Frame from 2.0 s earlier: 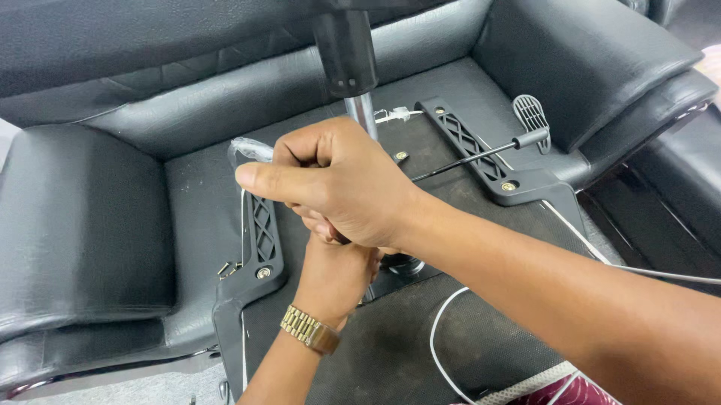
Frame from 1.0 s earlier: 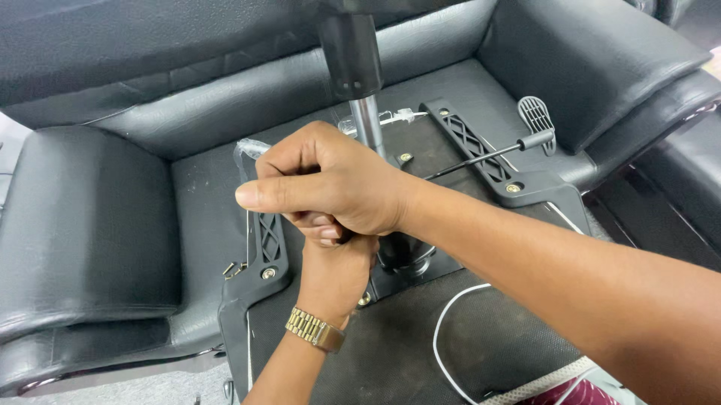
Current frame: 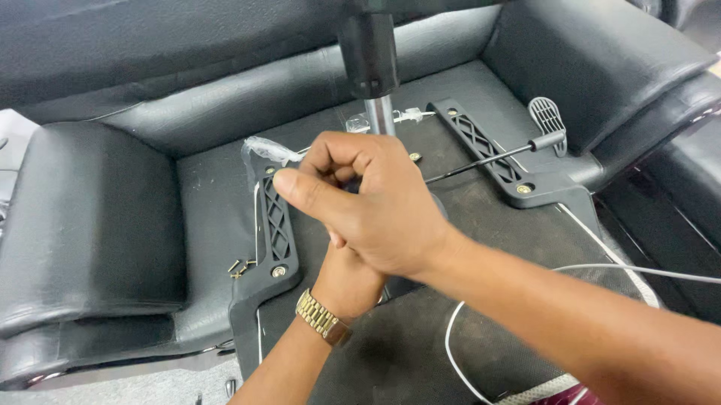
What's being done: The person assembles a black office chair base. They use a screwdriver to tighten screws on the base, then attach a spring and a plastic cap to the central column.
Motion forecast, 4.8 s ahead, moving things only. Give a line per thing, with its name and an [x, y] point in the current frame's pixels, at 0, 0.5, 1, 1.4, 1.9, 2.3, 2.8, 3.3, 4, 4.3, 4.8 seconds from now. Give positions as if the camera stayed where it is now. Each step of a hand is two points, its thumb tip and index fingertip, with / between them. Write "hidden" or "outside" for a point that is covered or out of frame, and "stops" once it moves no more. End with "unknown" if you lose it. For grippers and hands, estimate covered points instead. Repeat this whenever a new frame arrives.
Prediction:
black-handled screwdriver: [355, 248] [355, 255] [343, 242] [337, 246] [331, 251] [347, 243] [368, 232] [390, 221] [481, 249] [403, 276] [225, 297]
left hand: [404, 237]/[405, 207] [392, 236]/[388, 213] [397, 243]/[394, 222] [383, 230]/[378, 207] [377, 235]/[370, 218] [372, 236]/[358, 209] [378, 231]/[360, 206] [402, 248]/[394, 244] [336, 306]/[328, 287] [327, 322]/[314, 289] [211, 319]/[208, 306]
right hand: [282, 182]/[308, 202] [257, 204]/[306, 221] [233, 206]/[253, 218] [244, 223]/[293, 242] [243, 220]/[263, 234] [253, 225]/[282, 239] [265, 195]/[292, 219] [354, 257]/[384, 231] [516, 206]/[510, 221] [453, 244]/[448, 257] [247, 297]/[250, 290]

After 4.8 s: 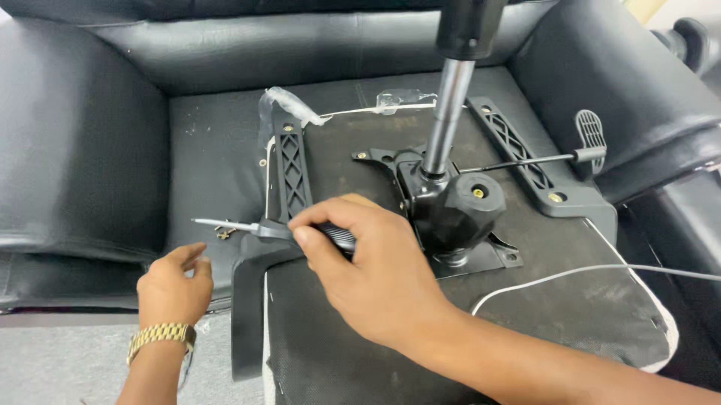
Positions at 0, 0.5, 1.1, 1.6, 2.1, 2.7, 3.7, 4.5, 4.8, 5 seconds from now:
black-handled screwdriver: [276, 231] [201, 209] [207, 206] [209, 208] [211, 204] [223, 205] [258, 176] [409, 245] [509, 291] [525, 276]
brass screw: [223, 235] [223, 235] [223, 235] [223, 235] hidden hidden [249, 214] hidden hidden hidden
left hand: [204, 259]/[202, 245] [225, 253]/[220, 228] [244, 256]/[236, 227] [235, 258]/[235, 230] [223, 246]/[228, 250] [233, 252]/[224, 261] [238, 202]/[235, 216] [382, 225]/[376, 231] [488, 285]/[477, 287] [502, 278]/[489, 282]
right hand: [304, 236]/[301, 230] [202, 212]/[204, 207] [210, 204]/[214, 201] [215, 209]/[218, 204] [215, 205]/[219, 201] [226, 206]/[231, 200] [281, 182]/[280, 175] [451, 310]/[423, 227] [483, 327]/[474, 293] [514, 302]/[503, 277]

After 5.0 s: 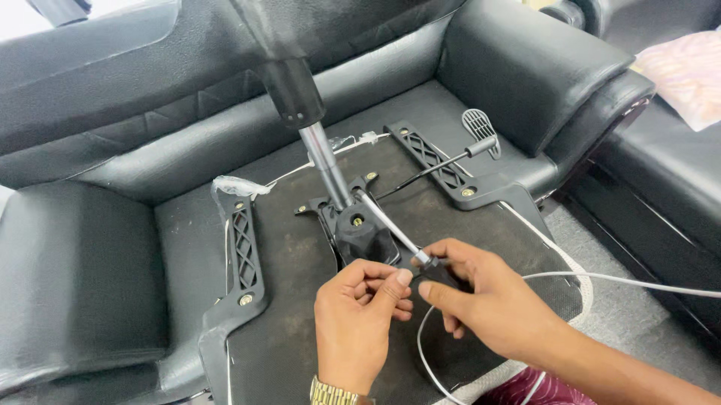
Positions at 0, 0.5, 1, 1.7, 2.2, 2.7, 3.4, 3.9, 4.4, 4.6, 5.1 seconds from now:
black-handled screwdriver: [426, 262] [528, 187] [494, 199] [475, 208] [469, 207] [485, 198] [511, 206] [494, 194] [435, 171] [424, 169] [417, 190]
brass screw: hidden [417, 258] [416, 280] [424, 259] hidden hidden hidden hidden hidden hidden hidden
left hand: [404, 271]/[403, 277] [417, 257]/[419, 252] [416, 278]/[411, 279] [426, 261]/[421, 259] [430, 271]/[431, 261] [429, 276]/[430, 260] [428, 282]/[433, 256] [418, 276]/[411, 262] [431, 276]/[424, 246] stops
right hand: [418, 288]/[413, 269] [485, 188]/[488, 194] [490, 221]/[475, 192] [454, 219]/[462, 220] [470, 229]/[466, 196] [524, 223]/[519, 204] [523, 172]/[547, 152] [509, 155]/[528, 129] [419, 139]/[430, 103] [409, 136]/[406, 111] [379, 149]/[378, 122]

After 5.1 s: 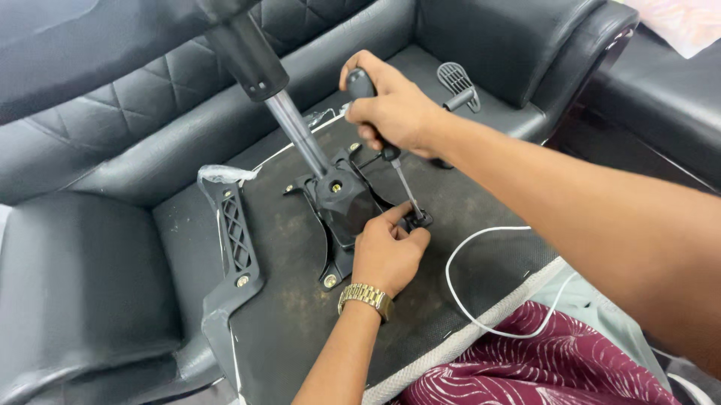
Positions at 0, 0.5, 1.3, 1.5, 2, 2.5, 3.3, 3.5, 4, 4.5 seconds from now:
black-handled screwdriver: [390, 152] [428, 135] [392, 128] [408, 177] [413, 134] [393, 146] [462, 167] [487, 143] [517, 132] [512, 125]
brass screw: hidden hidden hidden hidden hidden hidden [411, 230] [412, 223] [418, 213] [424, 205]
left hand: [420, 236]/[412, 209] [427, 232]/[416, 203] [430, 235]/[423, 215] [436, 232]/[419, 232] [422, 234]/[412, 216] [417, 232]/[409, 210] [417, 225]/[411, 229] [415, 223]/[412, 228] [416, 210]/[418, 212] [421, 202]/[422, 211]
right hand: [346, 116]/[342, 89] [409, 95]/[422, 72] [376, 134]/[380, 100] [381, 174]/[385, 148] [378, 66]/[386, 61] [351, 88]/[356, 83] [471, 124]/[496, 118] [514, 83]/[518, 86] [548, 53]/[546, 85] [521, 45]/[522, 79]

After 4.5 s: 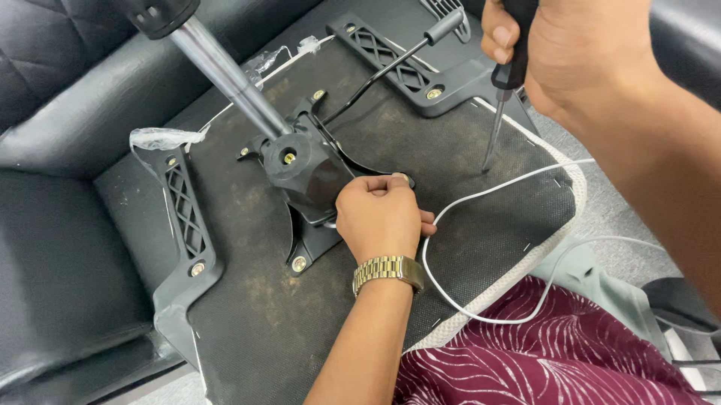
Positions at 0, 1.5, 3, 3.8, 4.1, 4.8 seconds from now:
black-handled screwdriver: [509, 70] [389, 94] [362, 82] [365, 86] [358, 84] [345, 98]
left hand: [397, 175]/[399, 185] [399, 181]/[393, 171] [401, 188]/[397, 181] [404, 185]/[397, 181] [405, 185]/[397, 180] [402, 184]/[395, 188]
right hand: outside/[526, 2] outside/[377, 10] [314, 20]/[323, 8] outside/[317, 14] outside/[295, 9] [298, 61]/[270, 18]

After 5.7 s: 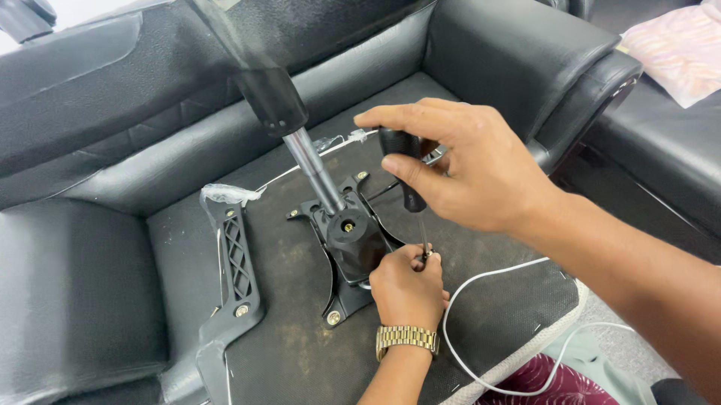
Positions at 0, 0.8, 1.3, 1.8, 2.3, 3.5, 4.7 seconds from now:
right hand: [391, 164]/[364, 115] [391, 150]/[371, 104] [369, 150]/[362, 115] [373, 172]/[352, 112] [382, 170]/[359, 127] [375, 178]/[361, 110] [399, 147]/[375, 123]

